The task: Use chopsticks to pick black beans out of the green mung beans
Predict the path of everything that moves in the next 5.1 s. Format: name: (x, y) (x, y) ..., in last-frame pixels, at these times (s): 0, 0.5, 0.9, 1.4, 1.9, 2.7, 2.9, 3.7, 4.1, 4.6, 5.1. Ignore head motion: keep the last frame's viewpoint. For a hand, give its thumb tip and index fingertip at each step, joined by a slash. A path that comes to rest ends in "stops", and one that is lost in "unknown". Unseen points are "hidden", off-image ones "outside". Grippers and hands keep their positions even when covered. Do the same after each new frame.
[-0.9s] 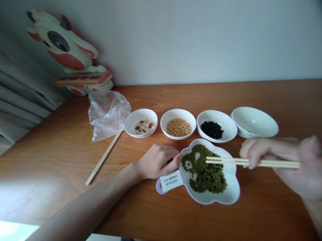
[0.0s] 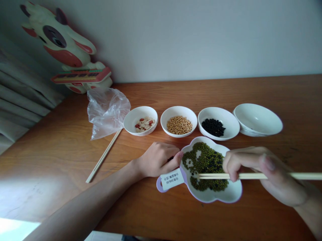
pair of wooden chopsticks: (262, 176) (254, 179) (252, 178) (253, 180) (253, 177) (254, 177) (256, 177) (255, 168) (255, 165) (261, 161) (285, 142)
right hand: (266, 160)/(239, 186) (261, 170)/(230, 187) (257, 170)/(229, 187) (258, 174)/(227, 185) (259, 170)/(228, 184) (251, 168)/(227, 184) (256, 166)/(229, 183) unknown

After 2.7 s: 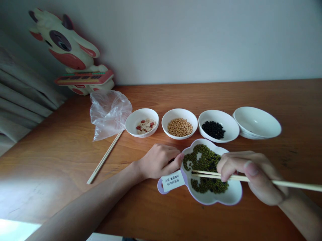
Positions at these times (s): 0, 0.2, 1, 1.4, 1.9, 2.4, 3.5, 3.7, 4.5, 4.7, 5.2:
pair of wooden chopsticks: (253, 179) (255, 180) (255, 171) (254, 167) (260, 164) (284, 145) (284, 160) (284, 158) (285, 154) (289, 153) (303, 144)
purple-rimmed flower-shaped dish of mung beans: (211, 173) (211, 173) (211, 173) (211, 173) (211, 173) (211, 173) (211, 173) (211, 173) (211, 178) (218, 195) (205, 204)
left hand: (183, 159)/(172, 166) (183, 158)/(173, 165) (184, 158)/(173, 166) (184, 158)/(173, 166) (184, 158)/(173, 167) (184, 157)/(173, 165) (181, 155)/(169, 162) (183, 155)/(170, 163) (183, 171)/(177, 163) (189, 168)/(187, 163) (212, 167)/(221, 172)

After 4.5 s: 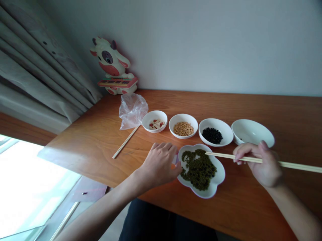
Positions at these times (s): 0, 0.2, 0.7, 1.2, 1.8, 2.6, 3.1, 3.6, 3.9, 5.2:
pair of wooden chopsticks: (262, 161) (265, 161) (278, 156) (269, 156) (259, 166) (248, 168) (264, 155) (244, 172) (244, 173) (246, 170)
purple-rimmed flower-shaped dish of mung beans: (200, 171) (203, 183) (192, 189) (192, 181) (199, 174) stops
left hand: (180, 162)/(177, 156) (184, 160)/(184, 157) (202, 163)/(210, 169) (181, 179)/(170, 178) (180, 156)/(178, 153) (182, 149)/(173, 155) stops
right hand: (263, 143)/(239, 161) (270, 142)/(243, 159) (288, 136)/(257, 151) (281, 137)/(254, 154) (259, 147)/(236, 167) (253, 153)/(228, 168) (317, 147)/(256, 149) (257, 160)/(228, 175) (259, 162)/(229, 177) (259, 159)/(228, 171)

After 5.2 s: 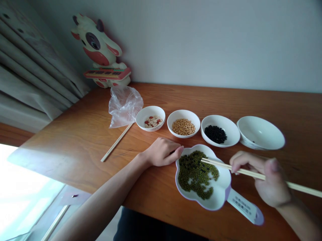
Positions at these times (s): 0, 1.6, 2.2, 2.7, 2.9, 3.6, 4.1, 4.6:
pair of wooden chopsticks: (260, 176) (253, 179) (251, 180) (251, 182) stops
right hand: (279, 164)/(236, 176) (279, 170)/(231, 180) (266, 168)/(228, 181) unknown

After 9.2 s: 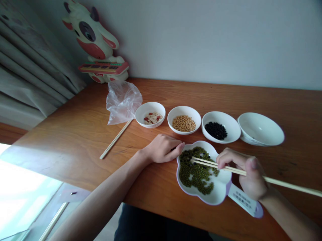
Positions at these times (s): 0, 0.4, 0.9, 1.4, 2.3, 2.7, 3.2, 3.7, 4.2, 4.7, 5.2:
pair of wooden chopsticks: (252, 175) (255, 173) (254, 176) (254, 175) (254, 175) (251, 175) (264, 167) (261, 172) stops
right hand: (253, 162)/(221, 172) (266, 160)/(229, 174) (259, 166)/(227, 177) (259, 162)/(225, 174) (259, 161)/(225, 173) (252, 162)/(221, 172) (299, 152)/(243, 164) (287, 161)/(238, 174) (275, 158)/(234, 171) (270, 157)/(234, 171) (268, 158)/(233, 174)

